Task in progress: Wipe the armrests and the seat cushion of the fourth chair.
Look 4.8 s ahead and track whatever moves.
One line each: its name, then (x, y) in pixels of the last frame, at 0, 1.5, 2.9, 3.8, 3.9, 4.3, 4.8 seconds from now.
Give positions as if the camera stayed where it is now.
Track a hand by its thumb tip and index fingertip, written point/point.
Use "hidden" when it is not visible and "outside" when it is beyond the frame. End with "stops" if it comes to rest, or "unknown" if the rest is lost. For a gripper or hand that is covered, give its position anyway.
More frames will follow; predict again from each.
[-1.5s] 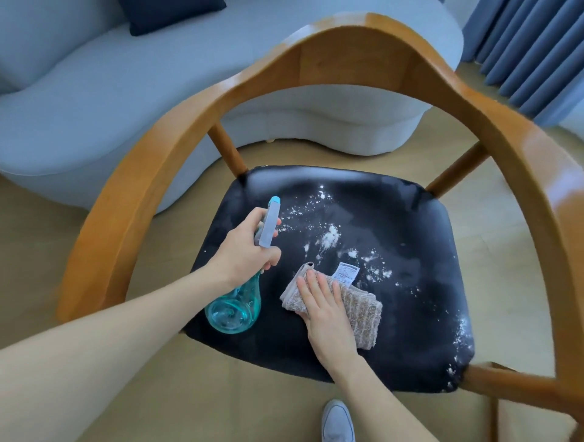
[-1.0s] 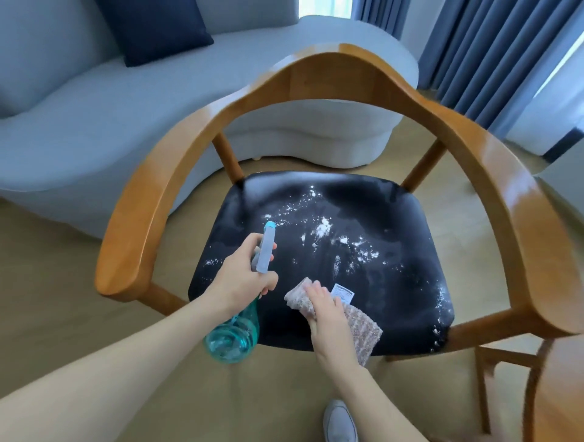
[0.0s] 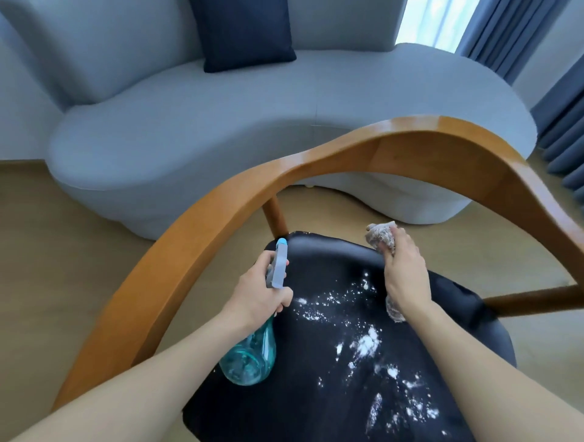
teal spray bottle: (258, 334) (239, 359) (273, 329) (268, 369) (269, 373) (238, 418) outside
beige knitted cleaning cloth: (388, 262) (320, 312) (388, 280) (333, 359) (333, 372) (333, 420) (494, 439)
left hand: (282, 297)/(288, 269) (267, 320)/(272, 291) (308, 301)/(311, 275) (306, 333)/(306, 297) (307, 332)/(307, 296) (280, 370)/(287, 333) outside/(306, 400)
right hand: (382, 242)/(391, 224) (287, 312)/(276, 287) (367, 290)/(377, 254) (321, 412)/(315, 352) (320, 433)/(312, 368) (315, 429)/(309, 382) outside/(481, 393)

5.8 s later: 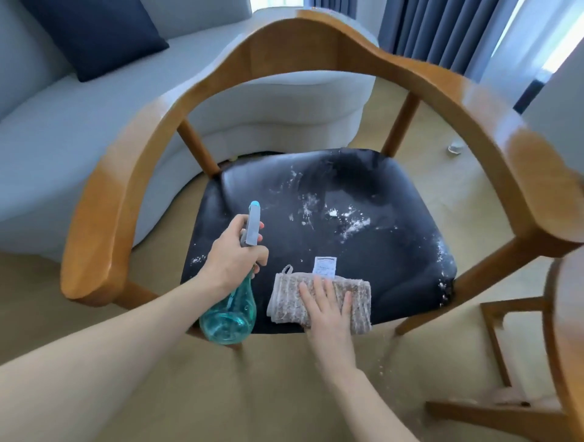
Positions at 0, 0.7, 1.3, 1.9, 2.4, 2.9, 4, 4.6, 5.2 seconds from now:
teal spray bottle: (237, 294) (267, 237) (316, 208) (339, 234) (338, 285) (333, 267) (269, 229) (279, 218) (244, 196)
beige knitted cleaning cloth: (319, 301) (357, 239) (427, 209) (421, 262) (409, 300) (410, 278) (342, 239) (358, 221) (369, 185)
left hand: (260, 258)/(264, 233) (294, 190)/(287, 165) (345, 178)/(342, 164) (372, 209)/(372, 188) (367, 257)/(369, 233) (370, 240)/(366, 216) (292, 201)/(295, 180) (306, 188)/(305, 166) (268, 169)/(267, 150)
right hand: (313, 339)/(301, 294) (380, 250)/(360, 212) (449, 222)/(439, 189) (424, 305)/(411, 258) (409, 338)/(400, 288) (430, 296)/(426, 256) (334, 287)/(319, 246) (379, 221)/(364, 187) (362, 187)/(359, 170)

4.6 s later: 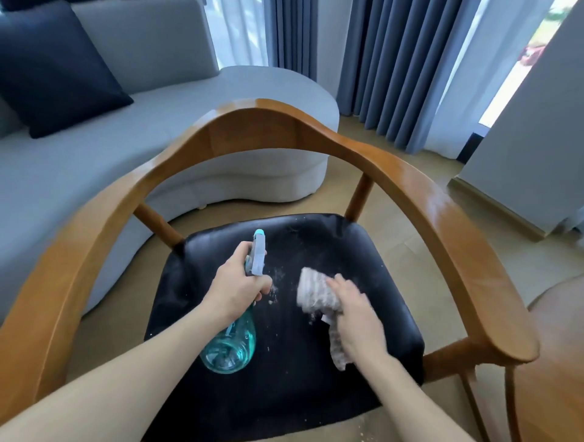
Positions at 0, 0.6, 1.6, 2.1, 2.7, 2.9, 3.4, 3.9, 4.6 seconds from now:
teal spray bottle: (239, 324) (204, 287) (209, 375) (190, 314) (174, 298) (171, 322) (194, 409) (177, 321) (173, 298)
beige knitted cleaning cloth: (325, 305) (335, 256) (310, 370) (291, 237) (265, 269) (269, 297) (303, 380) (276, 247) (267, 260)
left hand: (267, 286)/(267, 261) (230, 255)/(228, 234) (236, 331)/(235, 303) (210, 279)/(211, 256) (191, 266)/(190, 246) (190, 284)/(188, 262) (216, 354)/(214, 326) (197, 281)/(194, 257) (192, 265)/(190, 243)
right hand: (346, 304)/(329, 268) (328, 259)/(325, 240) (314, 435)/(291, 379) (306, 242)/(299, 219) (264, 296)/(249, 272) (270, 338)/(252, 307) (310, 440)/(281, 397) (289, 246)/(277, 241) (260, 273)/(248, 248)

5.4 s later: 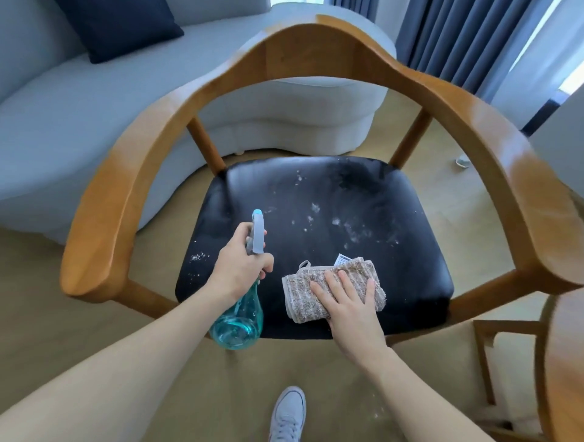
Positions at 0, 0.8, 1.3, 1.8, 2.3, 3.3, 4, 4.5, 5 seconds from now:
teal spray bottle: (245, 300) (238, 206) (222, 244) (209, 270) (214, 251) (204, 269) (175, 344) (157, 380) (158, 374)
beige knitted cleaning cloth: (333, 291) (318, 196) (300, 257) (315, 236) (308, 226) (309, 229) (235, 211) (214, 276) (219, 270)
left hand: (269, 263)/(266, 238) (258, 178)/(256, 158) (242, 211)/(241, 188) (227, 232)/(223, 209) (233, 217)/(233, 195) (220, 235)/(224, 210) (199, 307)/(203, 274) (177, 348)/(187, 307) (174, 340)/(178, 301)
right hand: (344, 336)/(319, 299) (322, 200)/(304, 176) (310, 302)/(285, 266) (327, 261)/(302, 232) (307, 243)/(293, 209) (310, 243)/(291, 216) (233, 213)/(212, 205) (221, 276)/(186, 284) (218, 271)/(189, 275)

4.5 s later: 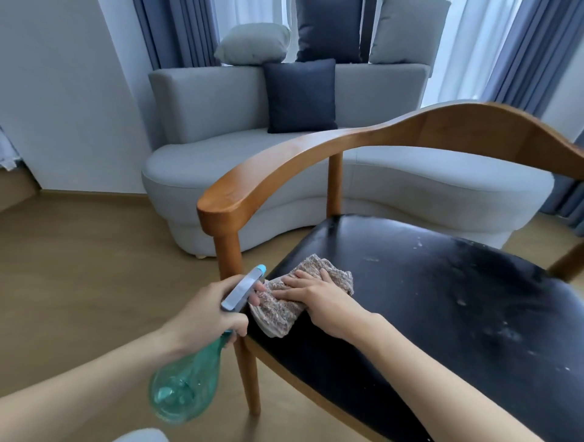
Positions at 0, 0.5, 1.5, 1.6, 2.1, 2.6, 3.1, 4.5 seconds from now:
teal spray bottle: (203, 356) (208, 349) (277, 315) (272, 311) (281, 298) (325, 267) (346, 245) (357, 245)
beige knitted cleaning cloth: (298, 293) (305, 291) (377, 359) (376, 357) (365, 254) (419, 243) (437, 310) (436, 286)
left hand: (240, 332)/(268, 297) (243, 318)/(264, 284) (314, 291)/(332, 265) (309, 287)/(325, 262) (316, 272)/(329, 250) (362, 245)/(371, 227) (384, 227)/(391, 214) (392, 227)/(401, 212)
right hand: (305, 296)/(269, 286) (303, 291)/(275, 280) (399, 359)/(340, 334) (396, 354)/(339, 331) (358, 253)/(341, 240) (415, 243)/(398, 230) (435, 303)/(411, 278) (431, 282)/(413, 262)

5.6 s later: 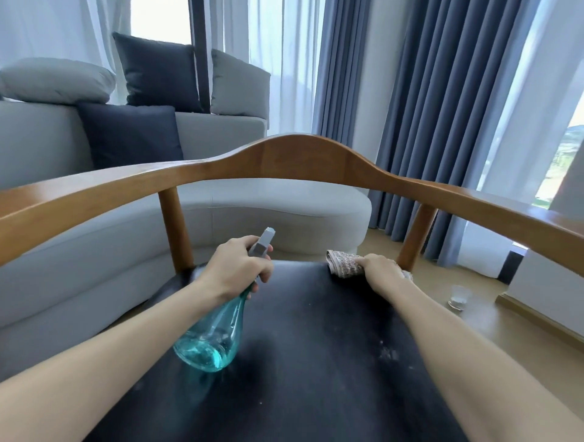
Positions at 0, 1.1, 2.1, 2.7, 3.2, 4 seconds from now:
teal spray bottle: (224, 311) (219, 317) (245, 319) (285, 302) (277, 303) (176, 318)
beige knitted cleaning cloth: (362, 266) (404, 439) (405, 318) (425, 340) (397, 279) (296, 387)
left hand: (266, 274)/(274, 258) (265, 286)/(283, 263) (288, 288)/(304, 261) (324, 275)/(343, 251) (316, 275)/(333, 255) (217, 276)/(236, 248)
right hand: (367, 270)/(348, 265) outside/(352, 391) (407, 321)/(381, 304) (416, 333)/(396, 320) (413, 285)/(393, 276) (307, 401)/(257, 352)

